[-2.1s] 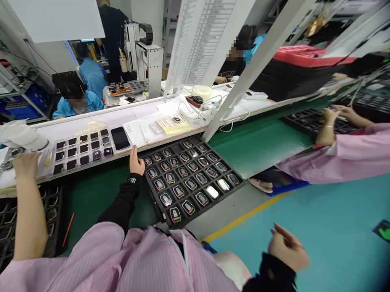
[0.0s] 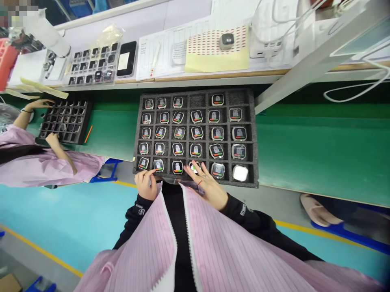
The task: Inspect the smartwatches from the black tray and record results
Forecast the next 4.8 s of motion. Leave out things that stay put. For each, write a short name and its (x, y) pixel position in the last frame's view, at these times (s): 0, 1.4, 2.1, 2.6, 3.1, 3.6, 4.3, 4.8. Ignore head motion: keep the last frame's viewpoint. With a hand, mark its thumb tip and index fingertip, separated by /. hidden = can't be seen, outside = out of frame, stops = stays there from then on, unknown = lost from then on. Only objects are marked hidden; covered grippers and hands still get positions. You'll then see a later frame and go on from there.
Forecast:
left hand: (151, 175)/(154, 170) (140, 166)/(132, 159) (145, 163)/(138, 154) (142, 163)/(141, 155) (143, 164)/(143, 151) (140, 164)/(142, 151) (142, 166)/(135, 153) (147, 169)/(147, 157)
right hand: (188, 186)/(188, 166) (224, 153)/(233, 134) (180, 170)/(180, 154) (166, 168)/(166, 155) (159, 167)/(159, 150) (167, 176)/(162, 155) (164, 185)/(158, 166) (178, 188)/(176, 168)

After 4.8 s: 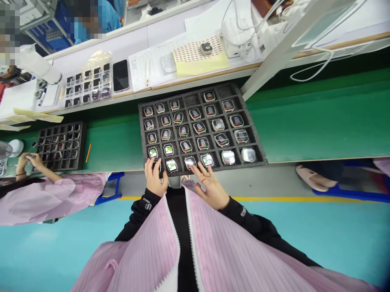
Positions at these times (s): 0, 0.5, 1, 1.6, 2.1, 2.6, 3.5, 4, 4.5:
left hand: (163, 172)/(161, 160) (180, 162)/(180, 150) (192, 159)/(189, 145) (187, 149)/(182, 137) (189, 148)/(184, 140) (167, 138)/(158, 129) unknown
right hand: (198, 183)/(194, 163) (199, 181)/(200, 160) (204, 162)/(207, 142) (225, 155)/(232, 135) (235, 171)/(238, 152) (233, 170)/(243, 151) (248, 157)/(255, 139) (242, 151)/(246, 133) (253, 141)/(245, 130)

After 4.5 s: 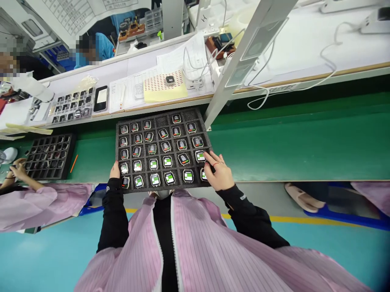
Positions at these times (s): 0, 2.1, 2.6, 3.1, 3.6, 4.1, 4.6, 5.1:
left hand: (116, 161)/(121, 164) (117, 162)/(118, 160) (125, 158)/(119, 151) (126, 158)/(119, 151) (123, 155)/(119, 151) (121, 155)/(119, 151) (122, 148)/(119, 146) (124, 146)/(120, 143)
right hand: (206, 164)/(202, 153) (160, 163)/(159, 145) (144, 170)/(140, 154) (140, 168)/(140, 151) (151, 167)/(155, 148) (160, 158)/(167, 143) (156, 148)/(164, 131) (145, 155)/(148, 140)

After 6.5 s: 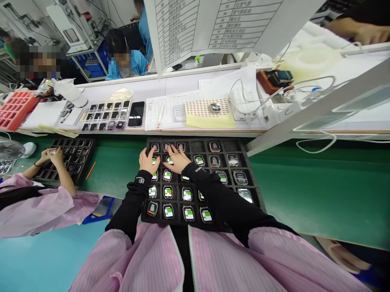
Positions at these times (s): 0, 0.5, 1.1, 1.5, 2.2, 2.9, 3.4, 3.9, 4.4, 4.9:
left hand: (158, 158)/(154, 148) (157, 157)/(152, 146) (157, 157)/(154, 149) (159, 158)/(155, 149) (148, 156)/(142, 150) (145, 158)/(145, 154) unknown
right hand: (163, 163)/(167, 146) (173, 162)/(181, 147) (179, 176)/(181, 158) (181, 175)/(185, 158) (213, 171)/(219, 160) (230, 168)/(240, 158) (228, 160)/(232, 145) (220, 154)/(227, 140) (217, 142)/(214, 142) (212, 140)/(211, 144)

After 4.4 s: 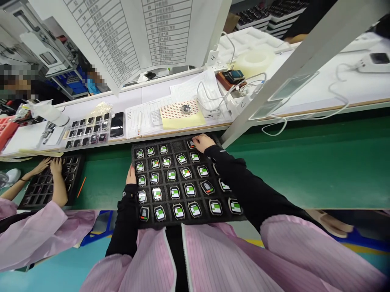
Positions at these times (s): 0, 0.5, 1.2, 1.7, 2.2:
square smartwatch with dark screen: (192, 144) (191, 145) (191, 163) stops
right hand: (195, 140)/(193, 140) (191, 139)/(191, 143) (192, 157)/(194, 163) (212, 180)/(212, 187) (209, 182)/(208, 185)

